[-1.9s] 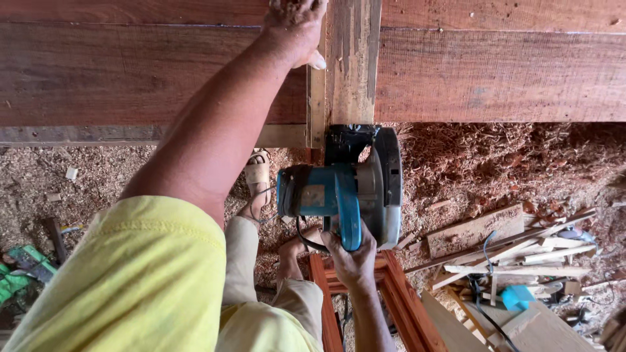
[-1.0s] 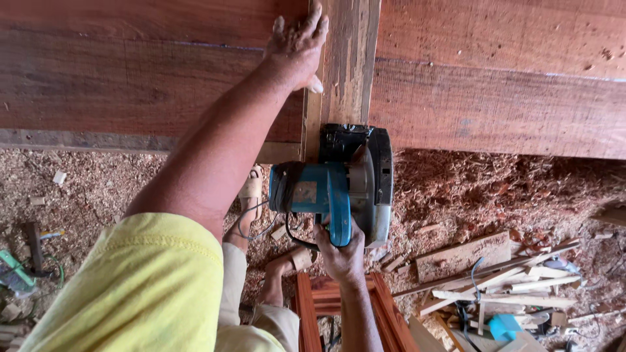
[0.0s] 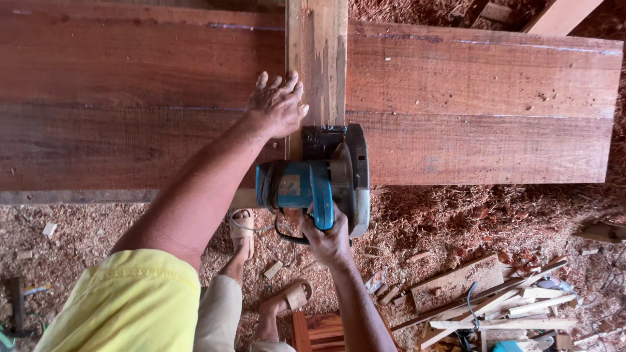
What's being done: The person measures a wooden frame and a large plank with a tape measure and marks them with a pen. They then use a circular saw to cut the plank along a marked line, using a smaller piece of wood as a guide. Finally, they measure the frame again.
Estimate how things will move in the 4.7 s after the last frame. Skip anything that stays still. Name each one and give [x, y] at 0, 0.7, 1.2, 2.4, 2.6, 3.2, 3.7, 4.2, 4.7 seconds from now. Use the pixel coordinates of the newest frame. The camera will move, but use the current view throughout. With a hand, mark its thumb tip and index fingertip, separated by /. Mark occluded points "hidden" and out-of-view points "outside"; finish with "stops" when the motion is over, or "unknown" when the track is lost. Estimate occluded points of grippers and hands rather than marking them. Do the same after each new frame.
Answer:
blue circular saw: [317, 183] [317, 160] [317, 145] [318, 124] [318, 123] [317, 109] [319, 87] [320, 55] [321, 27]
T-shaped wooden guide: [317, 68] [323, 53] [326, 41] [323, 30] stops
left hand: [308, 106]/[300, 84] [322, 98]/[301, 86] [335, 98]/[312, 84] [274, 191]/[262, 137] [286, 193]/[263, 143] [297, 186]/[265, 140] [297, 189]/[266, 141] stops
right hand: [300, 220]/[304, 216] [302, 192]/[306, 192] [302, 178]/[305, 177] [302, 153]/[307, 154] [303, 154]/[307, 155] [303, 139]/[308, 138] [306, 117]/[310, 119] [307, 85]/[309, 89] [308, 53]/[316, 56]

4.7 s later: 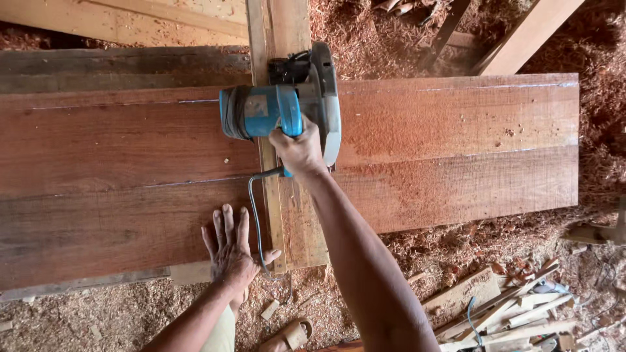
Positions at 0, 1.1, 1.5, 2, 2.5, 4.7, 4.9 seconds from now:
blue circular saw: [286, 110] [384, 186] outside outside outside [339, 267] [339, 267]
T-shaped wooden guide: [280, 49] [280, 49] [280, 49] [280, 49] [280, 49] [280, 49] [278, 147]
left hand: [279, 255]/[243, 210] [279, 253]/[244, 207] [278, 252]/[242, 208] [281, 254]/[241, 211] [311, 284]/[299, 268] outside/[274, 338] outside/[269, 324]
right hand: [276, 134]/[283, 137] [377, 205]/[380, 226] outside outside outside [338, 269]/[324, 250] [315, 260]/[317, 247]

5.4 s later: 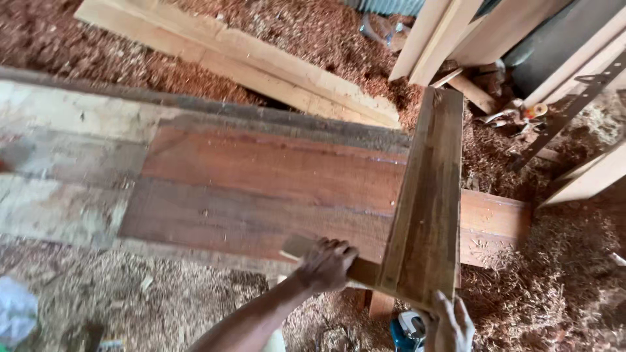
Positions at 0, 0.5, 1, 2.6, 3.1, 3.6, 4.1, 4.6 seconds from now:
T-shaped wooden guide: [426, 205] [335, 83] [305, 77] stops
reddish-brown wooden plank: [269, 193] [269, 193] [297, 196] [260, 212] [266, 200] outside outside outside
left hand: [354, 273]/[357, 253] [296, 137]/[278, 111] [268, 131]/[262, 123] [242, 270]/[256, 274] [214, 322]/[235, 293] outside outside outside
right hand: [439, 294]/[438, 292] [324, 250]/[356, 224] [326, 258]/[358, 232] unknown

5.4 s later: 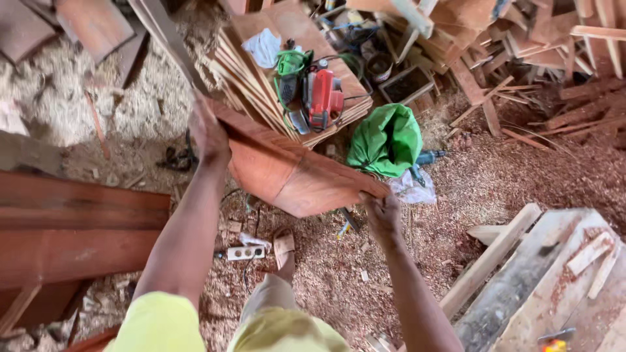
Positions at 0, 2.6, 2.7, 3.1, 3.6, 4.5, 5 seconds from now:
reddish-brown wooden plank: [289, 171] [60, 266] stops
left hand: [190, 91]/[193, 88] outside outside outside outside outside outside

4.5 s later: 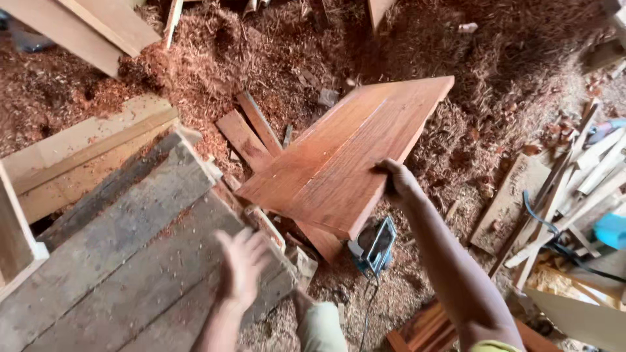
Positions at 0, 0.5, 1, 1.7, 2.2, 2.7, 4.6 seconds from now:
reddish-brown wooden plank: [347, 152] [377, 191] [372, 212] [159, 332] [185, 280] [213, 271] [209, 273]
left hand: [225, 231]/[254, 223] [320, 231]/[317, 228] [313, 287]/[299, 266] outside outside outside outside
right hand: [378, 163]/[373, 168] [388, 199]/[392, 209] [411, 255]/[415, 268] outside outside outside outside

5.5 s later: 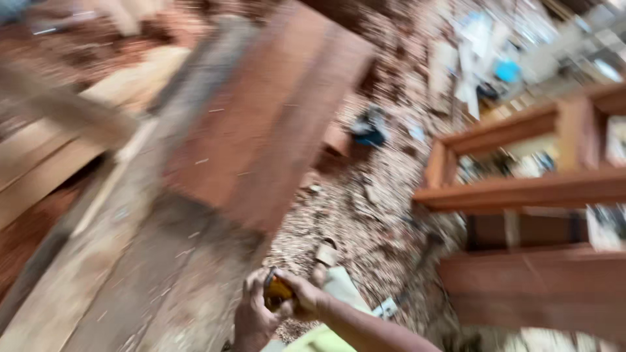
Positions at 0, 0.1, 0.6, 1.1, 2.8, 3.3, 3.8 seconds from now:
yellow and orange tape measure: [277, 290] [300, 274] [417, 232] [530, 212] [495, 180] [496, 180] [608, 155]
dark pen: hidden hidden [417, 197] [424, 147] [435, 174] [434, 175] [434, 179]
left hand: [291, 306]/[267, 274] [314, 284]/[295, 253] [429, 216]/[425, 217] [430, 157]/[431, 157] [438, 181]/[439, 179] [438, 182]/[439, 180] [438, 186]/[439, 185]
right hand: [274, 274]/[264, 291] [302, 259]/[290, 267] [431, 219]/[425, 214] [529, 210]/[527, 210] unknown

